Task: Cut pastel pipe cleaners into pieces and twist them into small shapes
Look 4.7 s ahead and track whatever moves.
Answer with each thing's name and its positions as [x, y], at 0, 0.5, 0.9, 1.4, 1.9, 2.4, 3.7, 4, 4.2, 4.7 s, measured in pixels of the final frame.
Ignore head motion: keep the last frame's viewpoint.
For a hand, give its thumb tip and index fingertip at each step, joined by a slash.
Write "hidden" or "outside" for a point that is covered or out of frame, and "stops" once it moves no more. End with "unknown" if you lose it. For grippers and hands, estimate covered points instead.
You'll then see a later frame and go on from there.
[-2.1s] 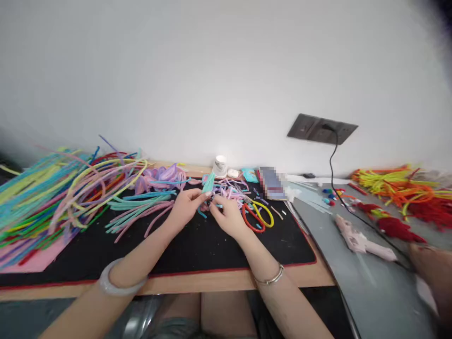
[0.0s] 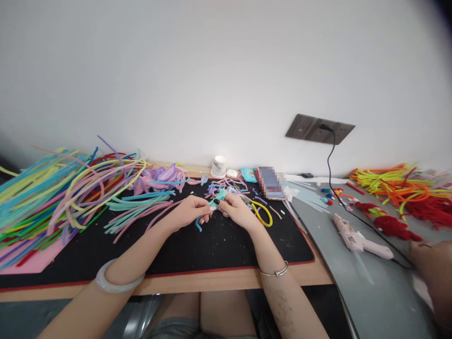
teal pipe cleaner bundle: [218, 199] [218, 202] [220, 201] [222, 202] [220, 204] [219, 204] [213, 215] [213, 220] [214, 218] [215, 209]
left hand: [214, 208]/[210, 217] [216, 211]/[212, 220] [217, 211]/[215, 217] [210, 205]/[216, 206] [213, 203]/[216, 201] [214, 200]/[206, 194] [216, 210]/[208, 218] [215, 216]/[204, 222] [216, 215]/[210, 219] [217, 206]/[211, 213]
right hand: [217, 202]/[221, 206] [219, 197]/[220, 204] [224, 193]/[227, 204] [227, 192]/[228, 201] [223, 195]/[226, 204] [223, 194]/[226, 203] [216, 205]/[221, 210] [215, 211]/[219, 214] [217, 209]/[220, 213] [219, 200]/[220, 203]

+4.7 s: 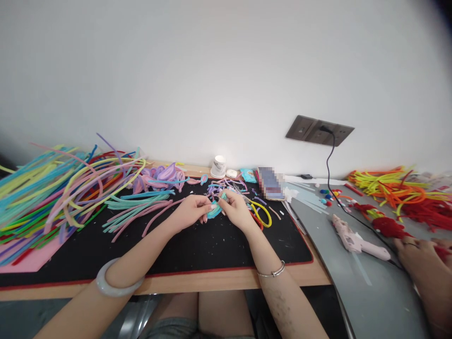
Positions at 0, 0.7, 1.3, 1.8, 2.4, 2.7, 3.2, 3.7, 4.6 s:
teal pipe cleaner bundle: [215, 209] [217, 204] [216, 200] [219, 212] [217, 205] [214, 201] [213, 198] [214, 197] [202, 198]
left hand: [217, 206]/[211, 213] [218, 211]/[212, 219] [217, 209]/[212, 217] [218, 219]/[211, 228] [215, 205]/[212, 214] [211, 199]/[209, 207] [207, 191]/[206, 200] [208, 192]/[203, 205] [207, 193]/[200, 209]

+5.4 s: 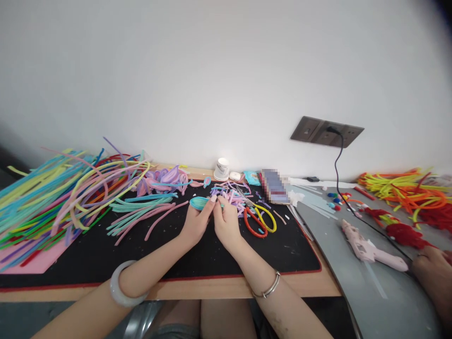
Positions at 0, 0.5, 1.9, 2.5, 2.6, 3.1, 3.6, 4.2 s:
teal pipe cleaner bundle: [202, 202] [201, 202] [209, 210] [207, 204] [205, 200] [211, 209] [207, 201] [212, 205]

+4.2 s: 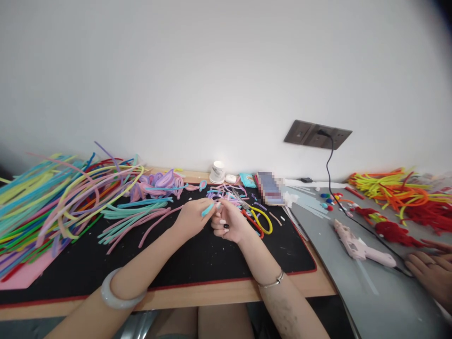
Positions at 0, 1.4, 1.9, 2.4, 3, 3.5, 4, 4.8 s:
teal pipe cleaner bundle: [208, 209] [218, 208] [218, 210] [219, 205] [217, 207] [216, 200] [216, 201] [217, 205]
left hand: [215, 206]/[211, 214] [218, 208]/[222, 209] [218, 208]/[217, 220] [216, 209]/[215, 216] [217, 204]/[214, 214] [215, 202]/[211, 212] [214, 206]/[210, 216] [216, 206]/[212, 218]
right hand: [218, 199]/[220, 214] [228, 200]/[231, 209] [225, 200]/[228, 210] [220, 203]/[222, 210] stops

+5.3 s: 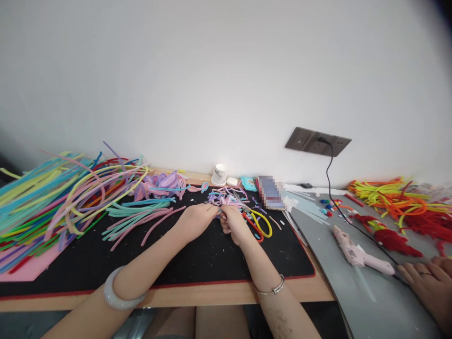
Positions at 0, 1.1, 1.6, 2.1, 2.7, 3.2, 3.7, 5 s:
teal pipe cleaner bundle: [219, 210] [213, 207] [211, 203] [208, 200] [211, 203] [211, 204] [209, 206] [216, 210]
red and yellow scissors: [254, 220] [254, 220] [250, 220] [256, 221] [229, 228] [228, 227] [225, 229] [247, 228]
left hand: [215, 214]/[214, 217] [216, 204]/[215, 214] [213, 202]/[212, 210] [211, 198]/[209, 207] [212, 201]/[210, 211] [213, 202]/[213, 211] [213, 203]/[212, 212] [218, 212]/[217, 212]
right hand: [221, 207]/[226, 216] [236, 202]/[233, 208] [255, 226]/[257, 223] [251, 218]/[259, 225] [226, 229]/[239, 231] [223, 225]/[233, 231] [220, 226]/[229, 236] [245, 210]/[247, 208]

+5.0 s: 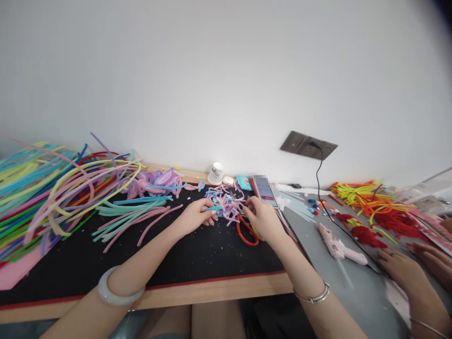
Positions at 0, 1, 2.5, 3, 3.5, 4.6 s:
teal pipe cleaner bundle: [215, 209] [214, 206] [206, 190] stops
small bunch of pink pipe cleaners: [129, 222] [129, 222] [129, 222] [136, 226] [163, 191] [208, 207]
single pink pipe cleaner: hidden hidden hidden [132, 229] [152, 202] [156, 197]
right hand: [243, 208]/[245, 207] [221, 214]/[220, 216] [171, 206]/[162, 209] [165, 211]/[160, 214] [172, 195]/[168, 202] [211, 206]/[208, 213]

